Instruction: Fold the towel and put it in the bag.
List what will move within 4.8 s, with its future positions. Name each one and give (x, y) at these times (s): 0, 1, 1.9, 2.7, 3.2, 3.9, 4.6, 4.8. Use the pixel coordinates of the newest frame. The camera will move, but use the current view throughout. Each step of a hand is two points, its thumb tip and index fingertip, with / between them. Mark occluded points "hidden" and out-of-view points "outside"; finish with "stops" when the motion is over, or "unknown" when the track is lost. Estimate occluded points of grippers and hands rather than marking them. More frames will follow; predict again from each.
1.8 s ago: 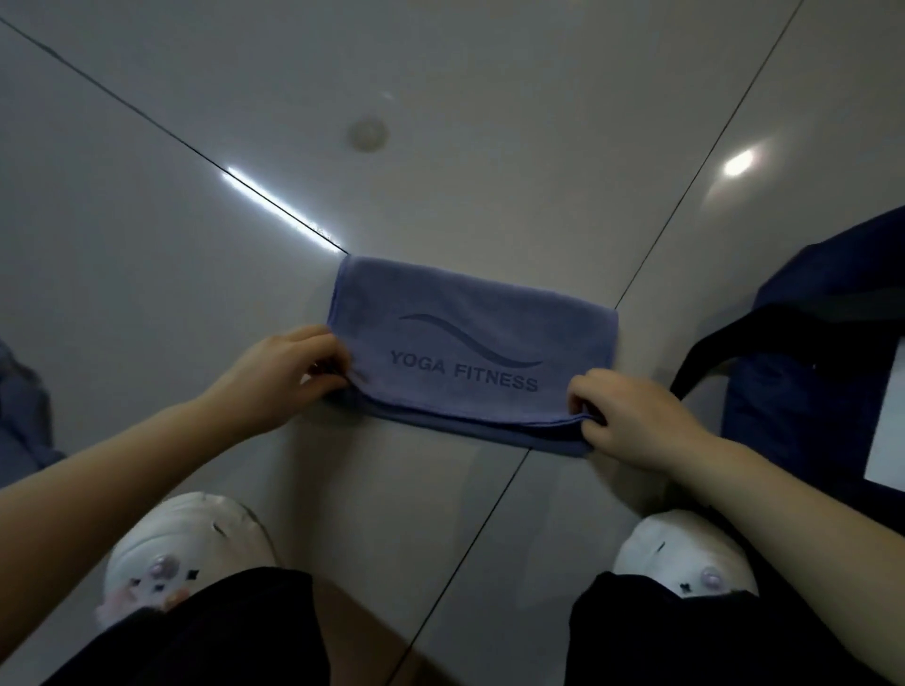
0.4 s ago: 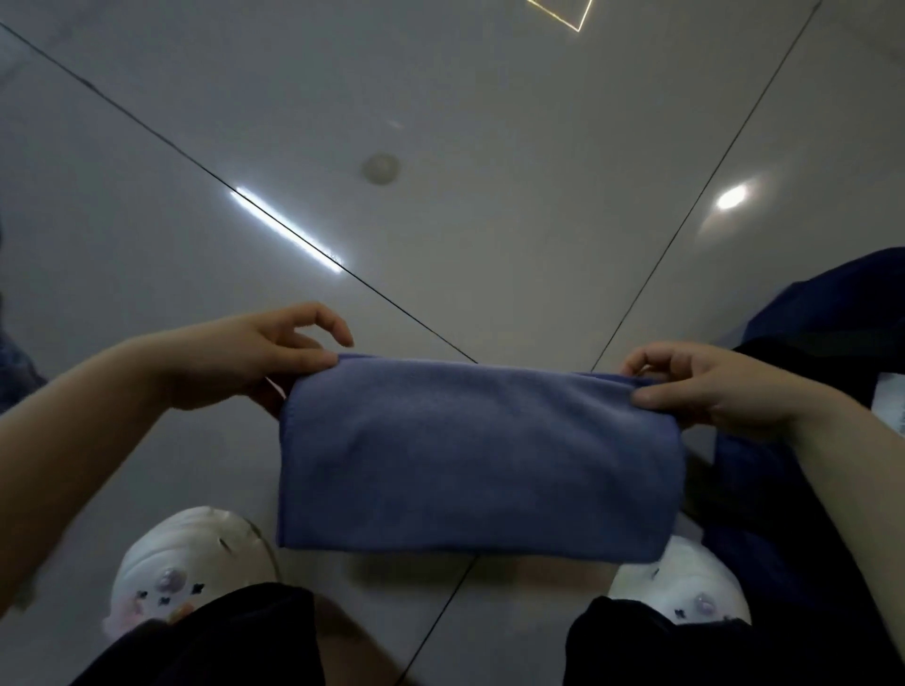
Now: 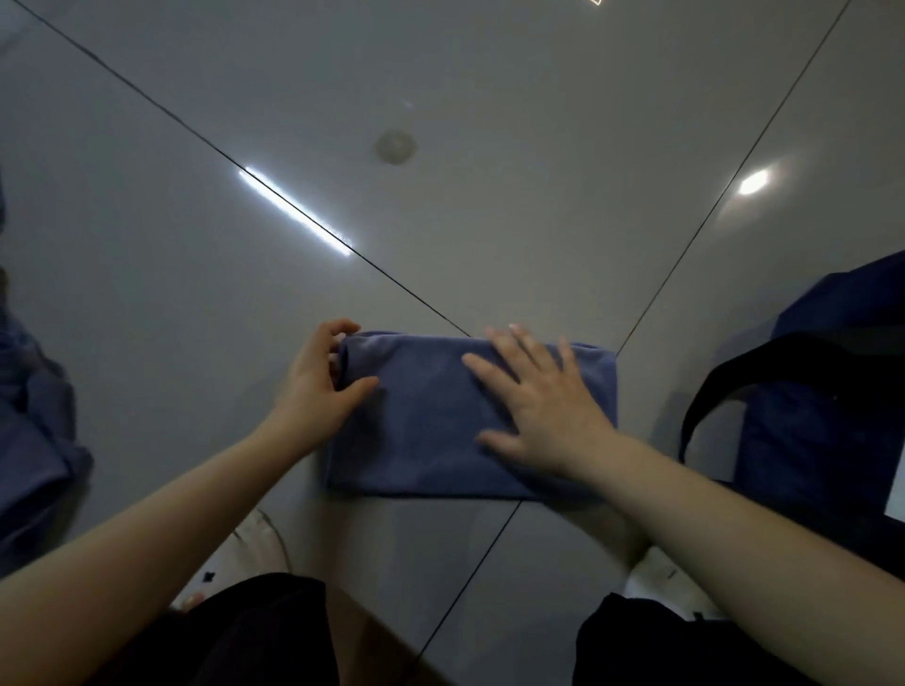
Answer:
blue-purple Yoga Fitness towel: (470, 416) (516, 408) (566, 385) (527, 389) (555, 392) outside outside outside
left hand: (380, 386)/(367, 331) (531, 453)/(540, 311) (489, 387)/(491, 344) (481, 387)/(498, 343) (525, 330)/(504, 299) outside outside outside
right hand: (477, 432)/(471, 354) (525, 386)/(530, 365) (592, 392)/(618, 377) (532, 423)/(556, 378) (551, 419)/(601, 404) outside outside outside

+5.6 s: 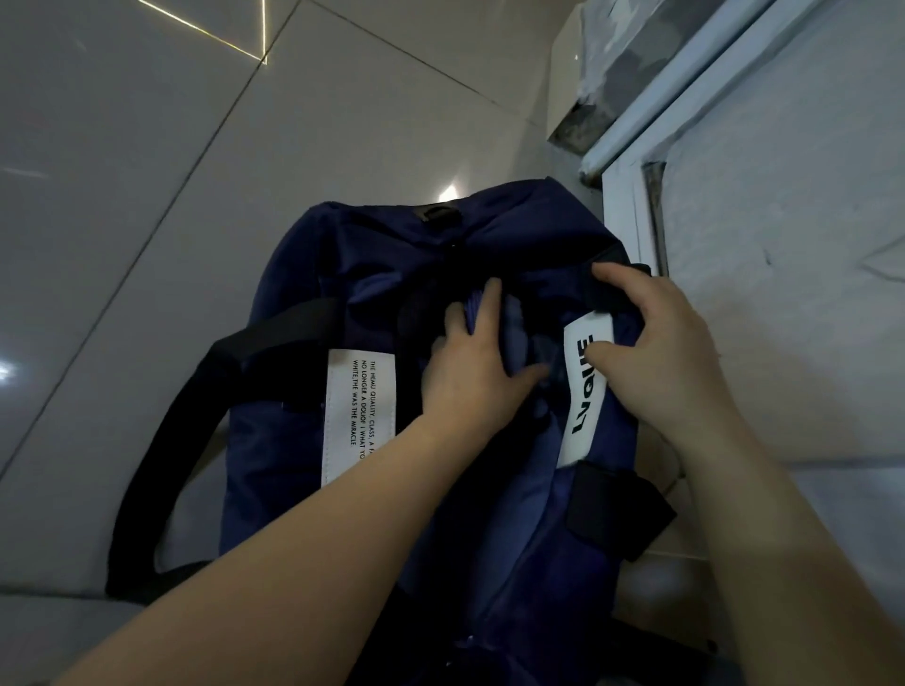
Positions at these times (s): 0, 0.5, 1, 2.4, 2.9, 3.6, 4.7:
blue-purple Yoga Fitness towel: (512, 347) (509, 354) (522, 390) hidden hidden hidden hidden
left hand: (536, 358)/(494, 277) (502, 404)/(504, 379) (534, 398)/(548, 348) unknown

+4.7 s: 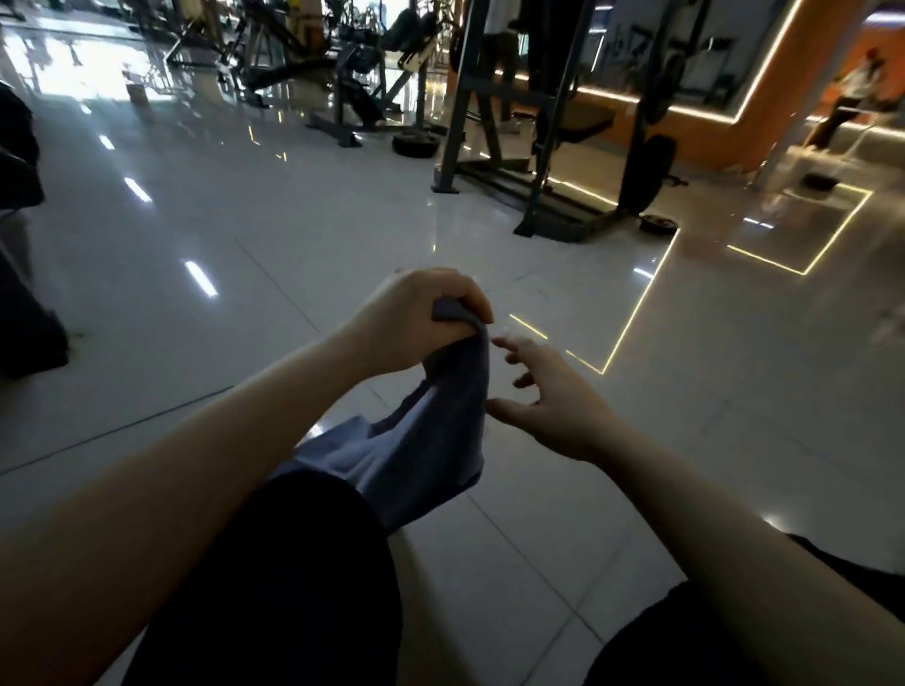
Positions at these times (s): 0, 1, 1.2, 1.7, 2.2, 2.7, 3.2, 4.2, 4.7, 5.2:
blue-purple Yoga Fitness towel: (417, 438) (590, 467) (641, 471) (713, 456) (634, 450) (634, 439) (666, 420) (624, 436) (541, 418) (519, 480)
left hand: (471, 326)/(488, 319) (521, 344)/(537, 330) (572, 422)/(581, 405) (686, 573)/(723, 553) (509, 329)/(517, 324) (512, 301)/(511, 293) (526, 175)/(522, 158) (522, 121)/(521, 118) (494, 265)/(495, 267) (449, 458)/(452, 457)
right hand: (479, 399)/(487, 330) (707, 436)/(691, 435) (769, 410)/(740, 397) (735, 352)/(721, 330) (762, 368)/(764, 357) (803, 344)/(808, 335) outside outside (670, 308)/(667, 313) (610, 503)/(604, 501)

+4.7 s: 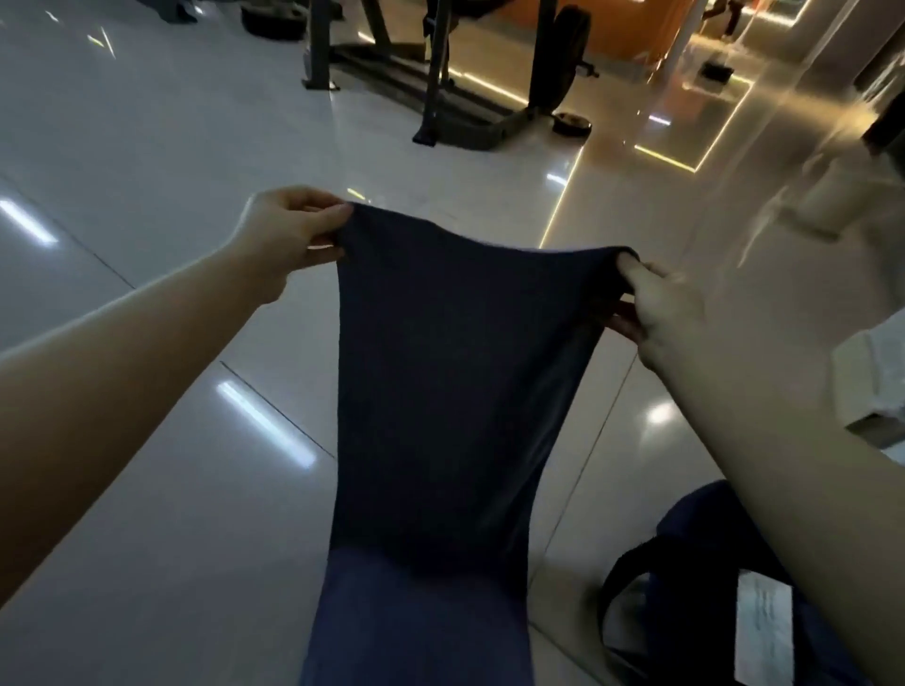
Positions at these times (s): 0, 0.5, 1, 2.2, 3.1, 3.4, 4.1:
blue-purple Yoga Fitness towel: (441, 474) (426, 539) (431, 542) (431, 547) (431, 538) stops
left hand: (349, 207)/(351, 211) (338, 479)/(341, 479) (335, 562)/(341, 559) (326, 594)/(324, 592) (327, 635)/(327, 636) (338, 598)/(339, 586) (327, 598)/(335, 582)
right hand: (613, 256)/(609, 264) (543, 495)/(536, 496) (508, 595)/(505, 581) (544, 604)/(536, 602) (517, 639)/(521, 633) (512, 607)/(523, 600) (530, 608)/(534, 604)

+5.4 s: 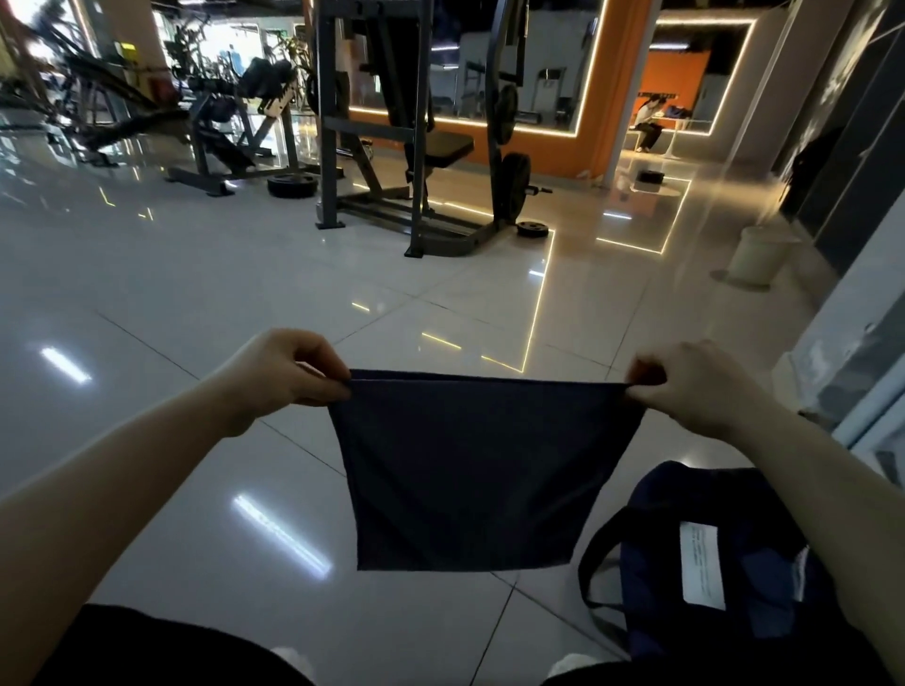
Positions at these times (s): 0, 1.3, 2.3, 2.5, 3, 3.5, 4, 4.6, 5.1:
blue-purple Yoga Fitness towel: (474, 470) (475, 481) (444, 517) (445, 535) (444, 537) (445, 550) (444, 554) (445, 543) (440, 596)
left hand: (343, 395)/(343, 384) (337, 398)/(348, 397) (376, 486)/(382, 482) (368, 541)/(378, 539) (364, 548)/(365, 548) (366, 589)/(367, 589) (359, 596)/(367, 592) (367, 516)/(372, 519) (401, 598)/(407, 578)
right hand: (618, 393)/(630, 392) (620, 431)/(614, 432) (523, 493)/(521, 489) (515, 557)/(512, 552) (526, 573)/(517, 566) (527, 608)/(521, 599) (529, 597)/(525, 600) (529, 540)/(529, 537) (476, 536)/(472, 521)

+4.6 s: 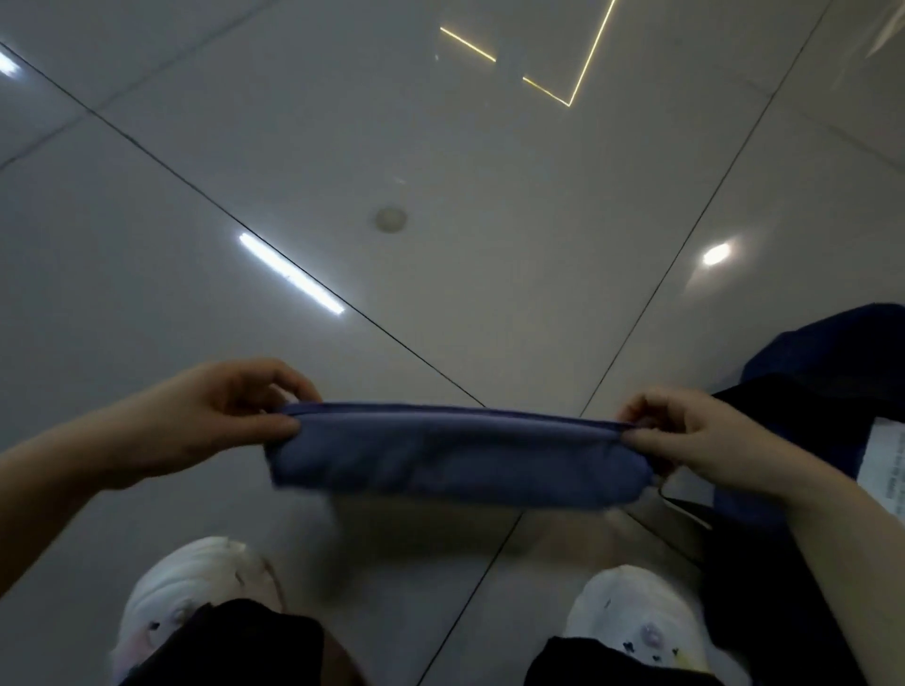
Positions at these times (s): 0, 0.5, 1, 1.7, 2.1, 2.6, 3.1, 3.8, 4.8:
blue-purple Yoga Fitness towel: (461, 455) (447, 469) (441, 482) (450, 449) (434, 438) (480, 442) (502, 431) (505, 450) outside
left hand: (287, 431)/(317, 403) (388, 471)/(400, 432) (373, 520)/(377, 441) (372, 440)/(369, 394) (363, 443)/(350, 366) (480, 472)/(480, 354) (470, 422)/(488, 384) (475, 426)/(480, 389) outside
right hand: (613, 440)/(614, 434) (510, 391)/(505, 362) (478, 532)/(474, 414) (468, 509)/(464, 391) (413, 484)/(421, 384) (483, 419)/(492, 400) (534, 416)/(547, 396) (526, 441)/(545, 427) outside

